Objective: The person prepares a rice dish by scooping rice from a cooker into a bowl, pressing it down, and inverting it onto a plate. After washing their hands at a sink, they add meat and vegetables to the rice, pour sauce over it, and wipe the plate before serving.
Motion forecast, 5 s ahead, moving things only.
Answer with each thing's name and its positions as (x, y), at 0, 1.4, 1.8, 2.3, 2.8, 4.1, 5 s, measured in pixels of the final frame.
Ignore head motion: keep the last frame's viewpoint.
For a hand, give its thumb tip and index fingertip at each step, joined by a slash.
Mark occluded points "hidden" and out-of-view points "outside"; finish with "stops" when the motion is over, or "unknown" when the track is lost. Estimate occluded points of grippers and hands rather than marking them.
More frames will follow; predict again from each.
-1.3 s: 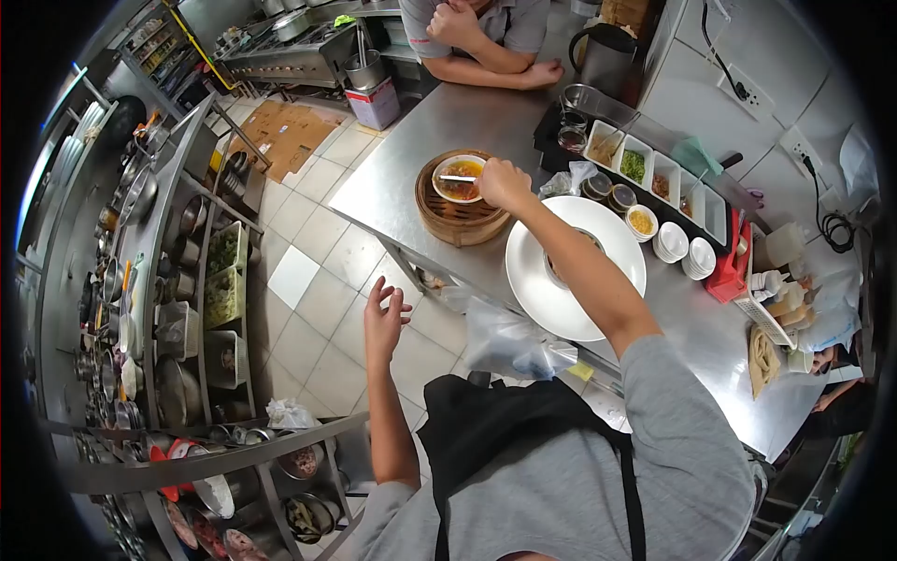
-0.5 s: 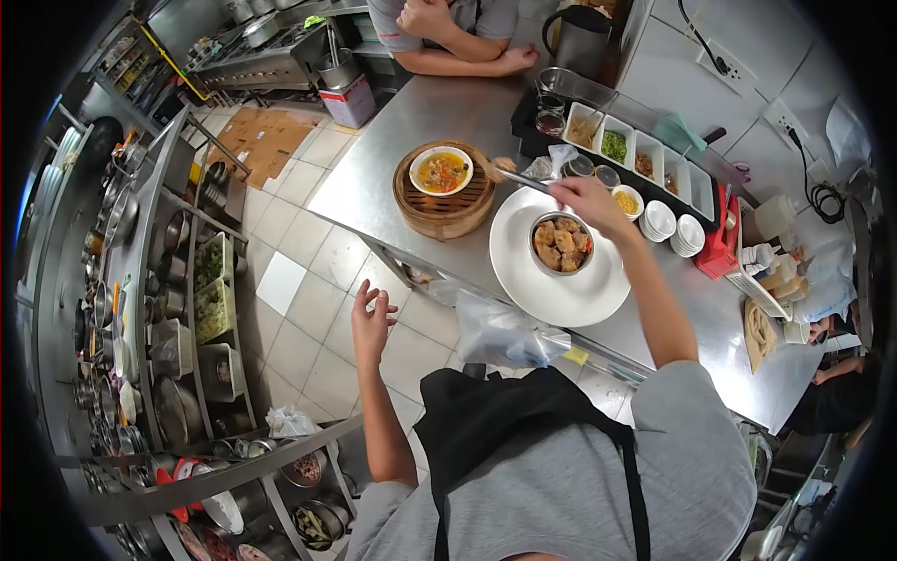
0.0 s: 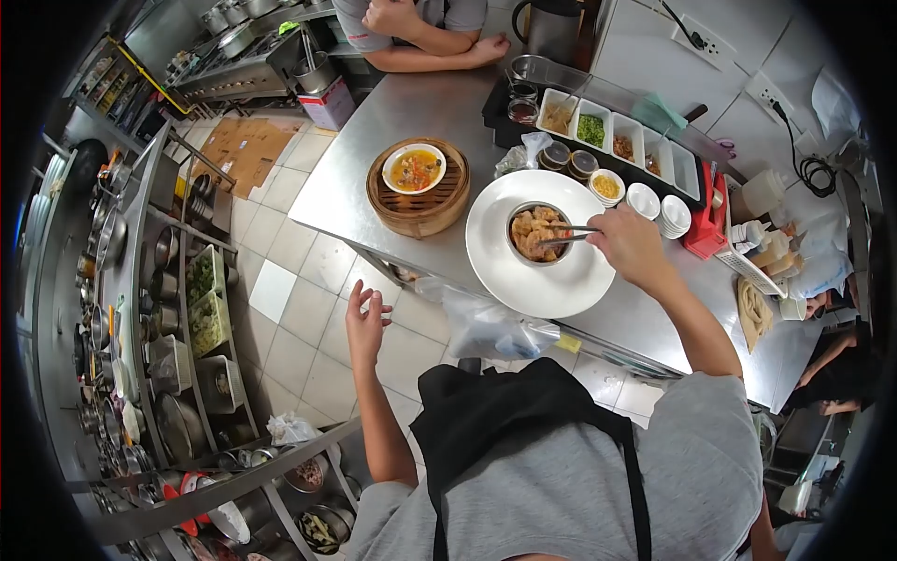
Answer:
metal tongs: (569, 233) (521, 188) (463, 158) (462, 159) (449, 174) hidden hidden
large white plate: (537, 283) (537, 283) (537, 283) (537, 283) (537, 283) (757, 444) (810, 424)
small metal bowl of meat: (540, 234) (540, 234) (540, 234) (540, 234) (540, 234) (756, 404) (806, 399)
left hand: (377, 289)/(362, 278) (372, 300)/(356, 289) (382, 292)/(367, 280) (386, 298)/(374, 287) (469, 277)/(466, 267) (726, 422)/(728, 406) (793, 401)/(790, 398)
right hand: (591, 237)/(595, 228) (554, 196)/(553, 187) (483, 157)/(492, 156) (483, 162)/(486, 157) (473, 170)/(463, 157) (685, 498)/(680, 494) (638, 515)/(630, 514)

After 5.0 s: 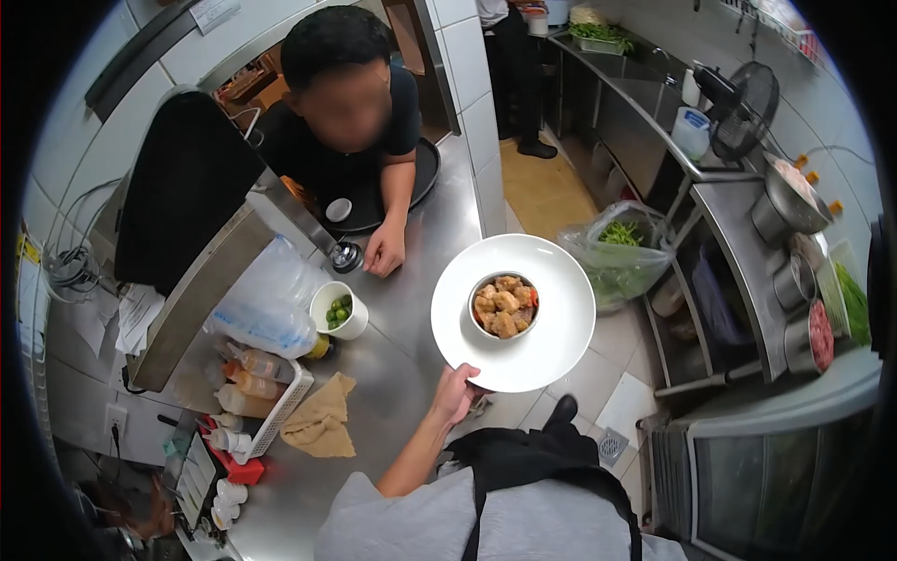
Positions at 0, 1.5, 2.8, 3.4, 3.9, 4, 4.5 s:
large white plate: (547, 325) (544, 120) (504, 77) (459, 60) (429, 38) (430, 35) (442, 25)
small metal bowl of meat: (503, 306) (523, 120) (495, 77) (444, 64) (420, 41) (421, 38) (440, 24)
left hand: (474, 367)/(481, 352) (509, 135)/(495, 135) (490, 106)/(484, 107) (444, 73)/(439, 77) (413, 48)/(411, 51) (414, 44)/(412, 47) (433, 28)/(433, 31)
right hand: (607, 488)/(601, 493) (567, 114)/(554, 128) (500, 50)/(499, 51) (464, 24)/(461, 21) (456, 13)/(462, 11) (460, 16)/(465, 13) (441, 2)/(444, 2)

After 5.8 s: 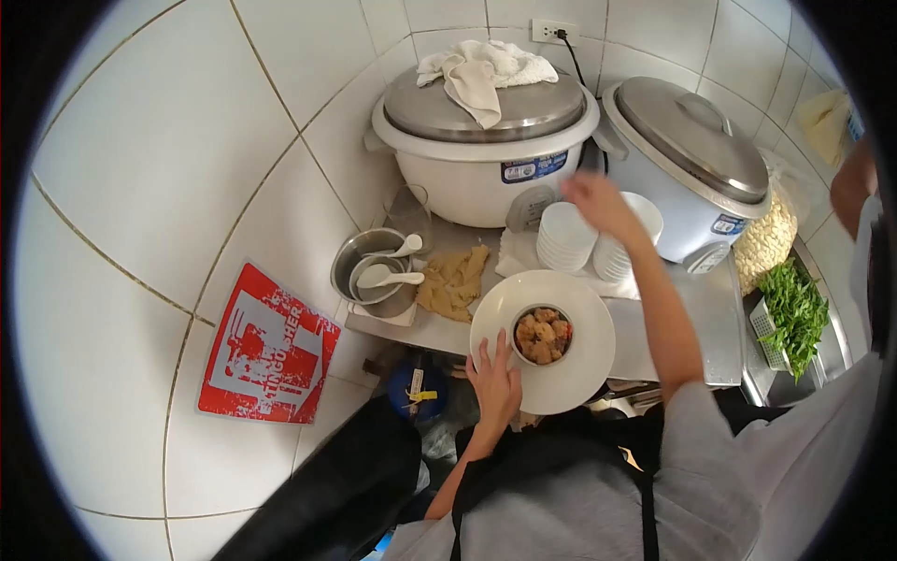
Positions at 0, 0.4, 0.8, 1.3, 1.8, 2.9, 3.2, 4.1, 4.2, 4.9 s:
large white plate: (568, 367) (479, 321) stops
steel rice cooker lid: (485, 102) (482, 100) (566, 46) (678, 122) (672, 115) (689, 116) stops
white cloth: (481, 72) (467, 76) (548, 20) (682, 88) (669, 87) (683, 91) stops
white plastic rice paddle: (385, 278) (385, 278) (385, 278) (385, 278) (385, 278) (354, 246) (384, 111) (556, 96) (544, 107) (510, 146)
left hand: (514, 366)/(504, 333) (502, 367)/(463, 354) (483, 371)/(446, 368) (483, 369)/(462, 357) (457, 359)/(432, 351) (392, 352)/(412, 356) (377, 264)/(391, 251) (466, 117)/(433, 99) stops
right hand: (563, 185)/(566, 186) (476, 55)/(477, 47) outside (693, 72)/(690, 58) (669, 63)/(663, 48) (397, 239)/(389, 231) (438, 104)/(429, 97) (567, 94)/(549, 94) (562, 105)/(546, 105) (542, 138)/(525, 138)

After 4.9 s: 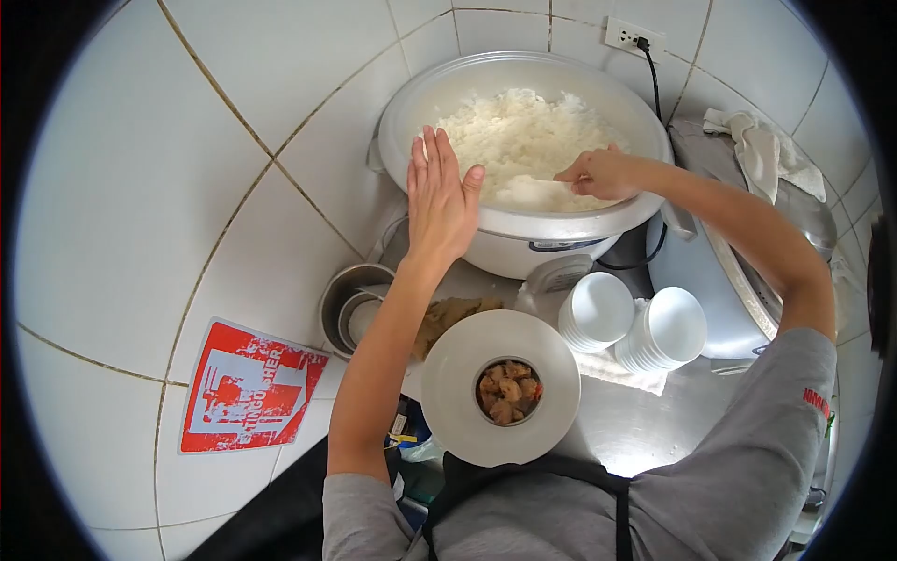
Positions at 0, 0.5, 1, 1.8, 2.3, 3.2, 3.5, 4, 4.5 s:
white plastic rice paddle: (535, 188) (539, 166) (593, 212) (541, 358) (521, 389) (514, 370) (512, 382) (531, 386) (505, 398)
left hand: (479, 163)/(438, 128) (482, 149)/(457, 121) (476, 227)/(475, 170) (528, 412)/(500, 370) (532, 437)/(465, 372) (501, 429)/(458, 370) (477, 417)/(447, 359) (471, 410)/(453, 351) (452, 406)/(442, 347)
right hand: (578, 187)/(557, 179) (575, 170)/(561, 163) (620, 214)/(606, 198) (583, 386)/(575, 355) (554, 418)/(544, 395) (546, 390)/(535, 373) (552, 406)/(537, 388) (556, 416)/(550, 397) (542, 424)/(527, 403)

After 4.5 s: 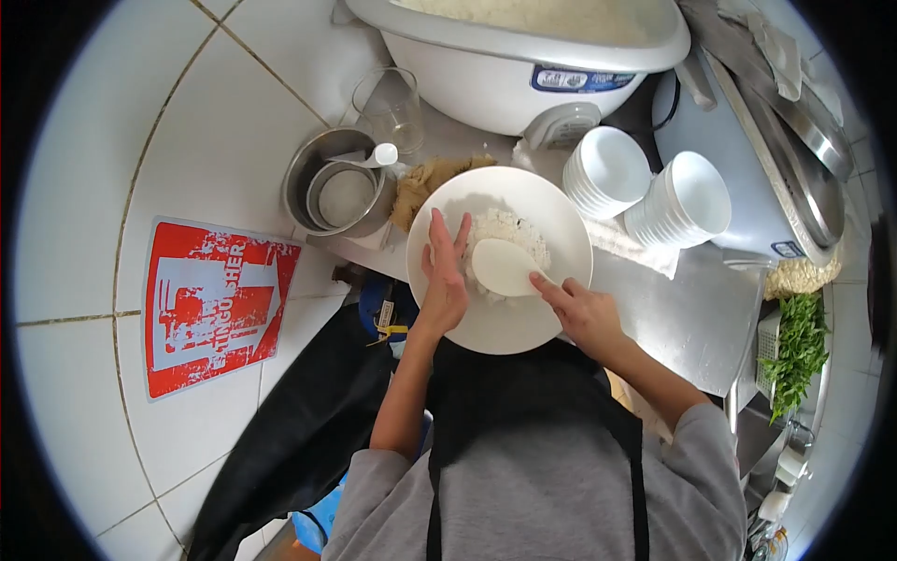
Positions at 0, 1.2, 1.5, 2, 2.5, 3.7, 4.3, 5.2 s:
white plastic rice paddle: (509, 268) outside (487, 17) (533, 33) outside (519, 237) (527, 219) (507, 238)
left hand: (450, 272)/(430, 207) (478, 268)/(470, 239) (478, 271)/(457, 229) (478, 286)/(447, 243) (462, 283)/(420, 242) unknown
right hand: (554, 299)/(537, 272) outside outside/(494, 1) (571, 30)/(545, 27) (605, 3)/outside (572, 281)/(548, 248) (573, 274)/(558, 230) (553, 267)/(535, 242)

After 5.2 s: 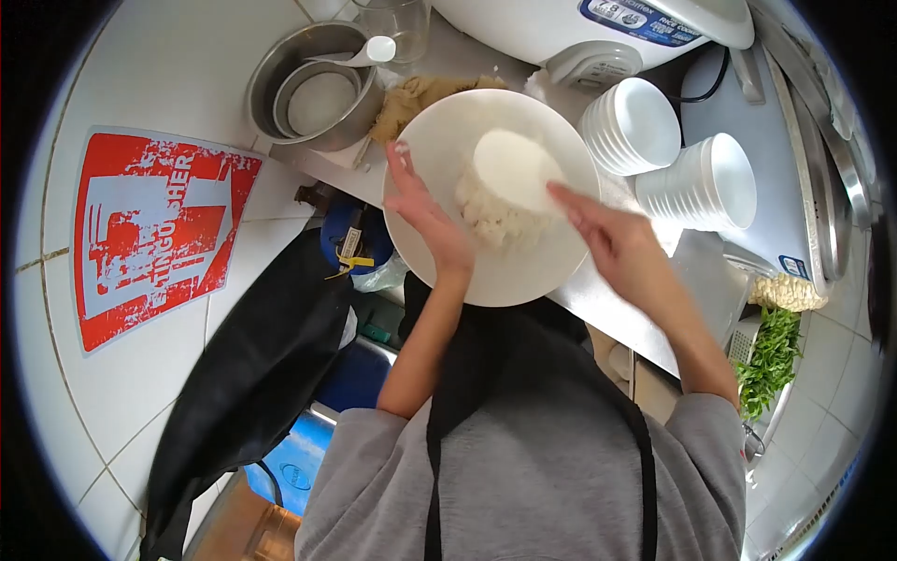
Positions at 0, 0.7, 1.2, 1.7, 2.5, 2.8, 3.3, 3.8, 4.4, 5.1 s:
white plastic rice paddle: (520, 171) (498, 232) (533, 153) (557, 164) (502, 188) (522, 196) (529, 151) (474, 160) (561, 183) (498, 219)
left hand: (385, 199)/(383, 144) (416, 105)/(467, 108) (498, 222)/(452, 147) (446, 233)/(409, 168) (421, 203)/(399, 167) (433, 229)/(427, 183) (467, 251)/(449, 201) (465, 243)/(446, 202) (447, 224)/(443, 195) (441, 216)/(447, 202)
right hand: (570, 218)/(554, 184) (547, 266)/(532, 233) (574, 196)/(563, 175) (595, 190)/(572, 184) (547, 228)/(533, 196) (564, 237)/(554, 208) (567, 184)/(556, 164) (513, 183)/(507, 169) (587, 238)/(582, 212) (539, 269)/(530, 235)

